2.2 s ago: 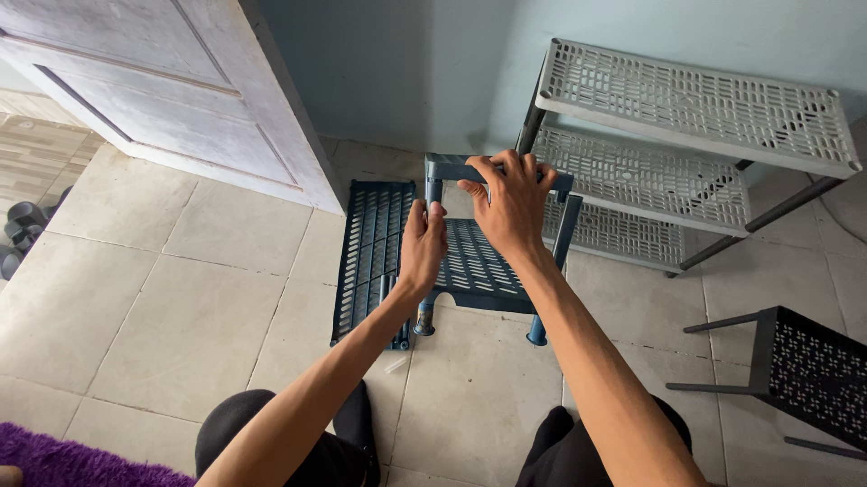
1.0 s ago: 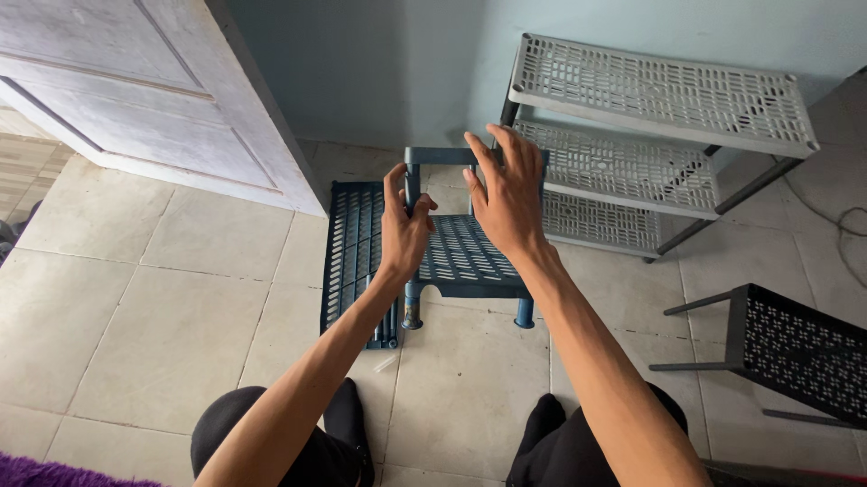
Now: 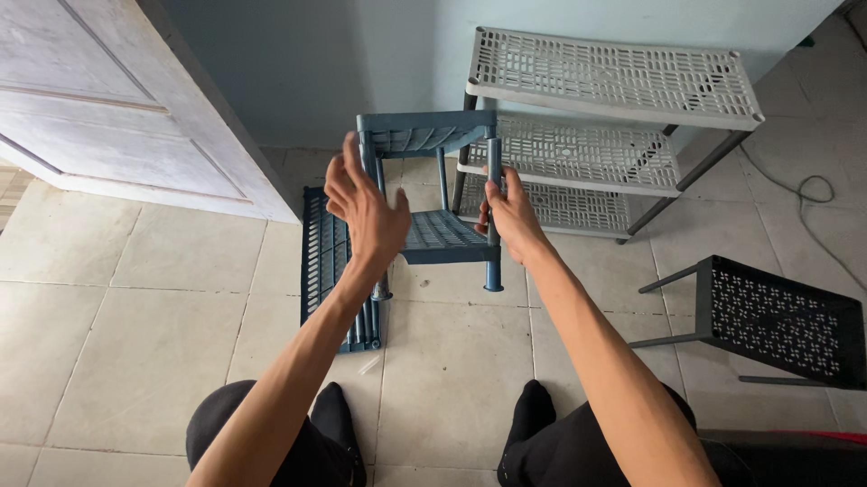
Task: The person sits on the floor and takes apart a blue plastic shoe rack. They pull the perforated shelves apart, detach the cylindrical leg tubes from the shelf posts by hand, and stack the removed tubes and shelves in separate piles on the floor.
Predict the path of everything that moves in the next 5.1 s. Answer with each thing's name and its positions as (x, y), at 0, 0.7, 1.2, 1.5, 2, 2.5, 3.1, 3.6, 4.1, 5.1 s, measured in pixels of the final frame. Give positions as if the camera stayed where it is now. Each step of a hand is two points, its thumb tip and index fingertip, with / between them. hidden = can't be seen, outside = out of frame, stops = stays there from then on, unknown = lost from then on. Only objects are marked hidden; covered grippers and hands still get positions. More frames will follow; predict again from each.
blue plastic shoe rack: (433, 210) (431, 186) (429, 187) (429, 187) (428, 189) (423, 173) (422, 160) (415, 157) (418, 158) (425, 158)
blue plastic leg tube: (494, 189) (489, 166) (491, 170) (487, 166) (510, 151) (487, 168) (473, 171) (437, 176) (435, 185) (444, 194)
blue plastic leg tube: (373, 183) (373, 183) (373, 183) (373, 183) (373, 183) (373, 183) (373, 183) (358, 154) (360, 151) (373, 149)
left hand: (395, 194)/(349, 140) (434, 242)/(460, 222) (435, 243)/(459, 225) (435, 239)/(461, 223) (439, 242)/(462, 228) (433, 222)/(443, 212) (384, 181)/(353, 143) (375, 183)/(369, 182) (372, 158)/(383, 170) (368, 147)/(390, 163)
right hand: (487, 182)/(482, 172) (486, 172)/(479, 186) (496, 169)/(480, 183) (478, 172)/(471, 177) (498, 152)/(491, 147) (474, 180)/(477, 195) (467, 185)/(470, 187) (443, 192)/(449, 188) (448, 204)/(456, 195) (449, 210)/(459, 211)

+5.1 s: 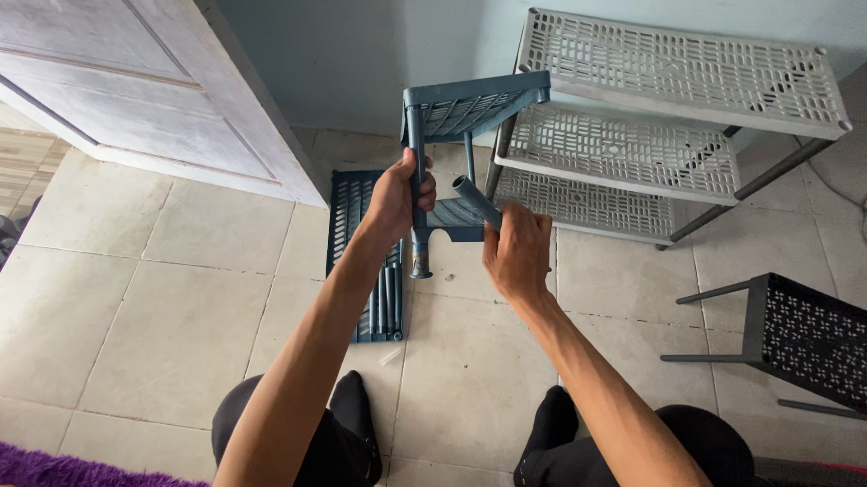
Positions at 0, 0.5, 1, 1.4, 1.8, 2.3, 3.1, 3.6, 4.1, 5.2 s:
blue plastic leg tube: (484, 207) (483, 210) (482, 212) (482, 214) (481, 212) (481, 210) (478, 210) (454, 241) (462, 228) (455, 212)
blue plastic leg tube: (417, 165) (416, 171) (416, 174) (410, 168) (407, 167) (397, 189) (397, 192) (399, 194) (392, 192) (384, 227)
left hand: (404, 148)/(426, 168) (406, 147)/(428, 163) (409, 148)/(428, 163) (398, 141)/(412, 141) (409, 146)/(422, 133) (396, 162)/(404, 155) (399, 160)/(387, 135) (400, 163)/(393, 121) (399, 167)/(397, 134) (429, 227)/(413, 218)
right hand: (486, 222)/(498, 225) (487, 228)/(497, 226) (487, 230)/(498, 227) (485, 229)/(495, 228) (485, 226)/(495, 231) (482, 222)/(494, 225) (479, 223)/(490, 223) (469, 248)/(462, 225) (472, 237)/(466, 216) (461, 223)/(456, 205)

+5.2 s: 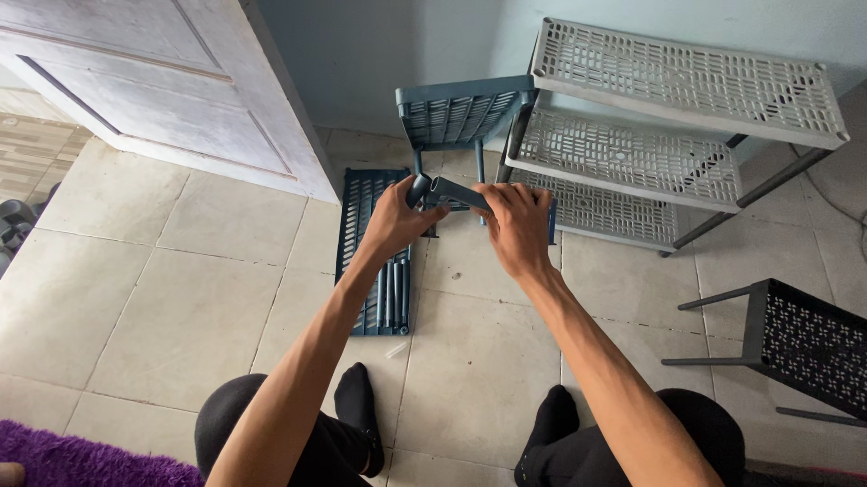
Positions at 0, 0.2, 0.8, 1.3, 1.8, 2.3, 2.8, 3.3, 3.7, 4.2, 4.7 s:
blue plastic shoe rack: (463, 156) (461, 152) (463, 154) (463, 138) (463, 126) stops
blue plastic leg tube: (471, 198) (474, 187) (538, 177) (538, 152) (528, 125) (530, 112) (503, 148) (430, 234) (385, 271) (391, 296) (396, 294)
blue plastic leg tube: (416, 193) (413, 194) (399, 184) (402, 158) (412, 117) (417, 94) (387, 175) (352, 234) (333, 261) (344, 283) (349, 289)
left hand: (446, 213)/(430, 205) (437, 204)/(424, 201) (428, 184)/(419, 181) (424, 155)/(406, 146) (427, 112)/(421, 115) (431, 90)/(428, 90) (400, 169)/(399, 158) (363, 224)/(364, 209) (344, 267)/(339, 252) (353, 292)/(346, 284) (350, 290)/(347, 283)
right hand: (477, 208)/(473, 190) (470, 201)/(472, 177) (523, 188)/(524, 181) (526, 166)/(534, 154) (515, 133)/(515, 128) (517, 120)/(527, 102) (498, 164)/(491, 160) (422, 243)/(420, 239) (378, 286)/(380, 281) (382, 300)/(389, 296) (387, 298)/(394, 293)

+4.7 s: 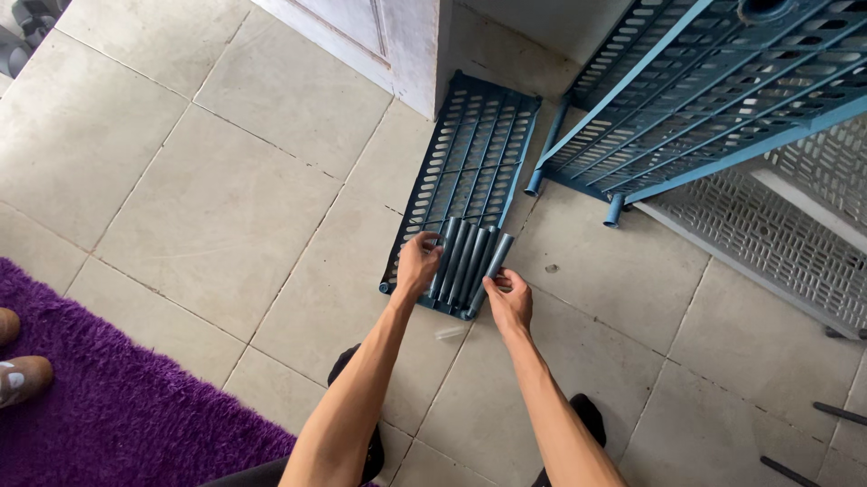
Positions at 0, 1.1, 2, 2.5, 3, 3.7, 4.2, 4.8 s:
blue plastic shoe rack: (691, 101) (691, 101) (691, 101) (691, 101) (691, 101) (691, 101) (715, 90) (715, 142)
blue plastic leg tube: (492, 271) (478, 257) (497, 275) (509, 286) stops
blue plastic leg tube: (443, 254) (429, 264) (472, 308) stops
left hand: (440, 249)/(437, 237) (422, 244)/(429, 238) (617, 259)/(622, 247) (698, 218)/(705, 197) (696, 149)/(707, 103) (768, 73)/(730, 9) (747, 67)/outside (745, 154)/(765, 55)
right hand: (486, 279)/(494, 274) (468, 262)/(481, 262) (699, 313)/(733, 295) (784, 295)/(828, 258) (832, 248)/outside outside outside outside

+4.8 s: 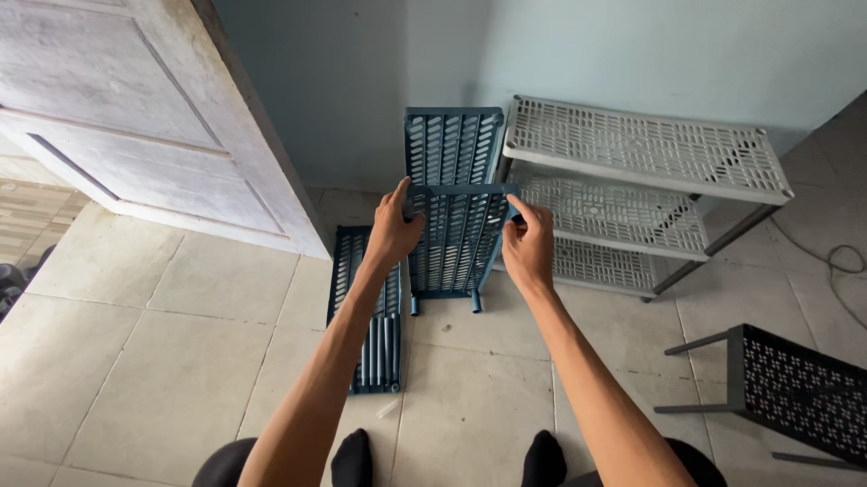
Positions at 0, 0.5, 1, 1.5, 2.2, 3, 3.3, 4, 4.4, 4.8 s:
blue plastic shoe rack: (454, 214) (455, 244) (449, 254) (463, 245) (480, 253) (533, 291) (535, 294) (524, 267) stops
left hand: (419, 217)/(405, 177) (420, 254)/(403, 207) (416, 239)/(407, 224) (362, 212)/(366, 205) (407, 214)/(390, 192) (479, 286)/(484, 238) (473, 288)/(478, 238) (475, 306)/(459, 275) (470, 314)/(462, 298) (461, 312)/(451, 292)
right hand: (509, 221)/(509, 197) (516, 254)/(516, 230) (501, 265)/(503, 236) (401, 261)/(427, 224) (465, 271)/(476, 255) (582, 317)/(577, 302) (574, 323)/(569, 298) (537, 349)/(544, 316) (533, 345)/(541, 319) (537, 340)/(536, 318)

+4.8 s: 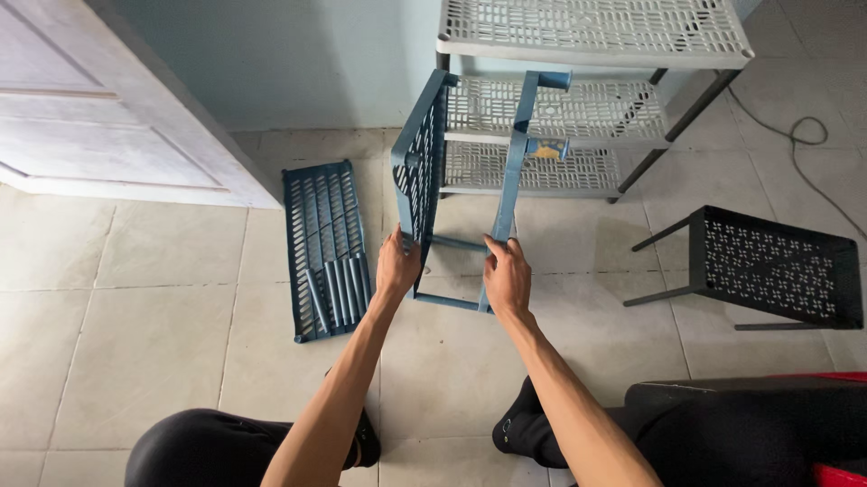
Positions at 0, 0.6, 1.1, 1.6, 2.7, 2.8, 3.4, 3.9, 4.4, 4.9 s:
blue plastic shoe rack: (467, 187) (399, 226) (383, 216) (388, 200) stops
left hand: (415, 242)/(402, 225) (366, 262)/(349, 236) (359, 253)/(331, 220) (364, 254)/(343, 224) (370, 234)/(350, 207) (370, 234)/(349, 206) (364, 253)/(354, 239) (361, 287)/(357, 274) (360, 286)/(359, 268) (361, 273)/(359, 267)
right hand: (491, 257)/(487, 236) (441, 264)/(431, 246) (425, 230)/(415, 217) (424, 217)/(412, 199) (440, 234)/(430, 213) (439, 232)/(429, 211) (406, 260)/(397, 239) (386, 295)/(381, 275) (384, 287)/(377, 276) (375, 287)/(381, 272)

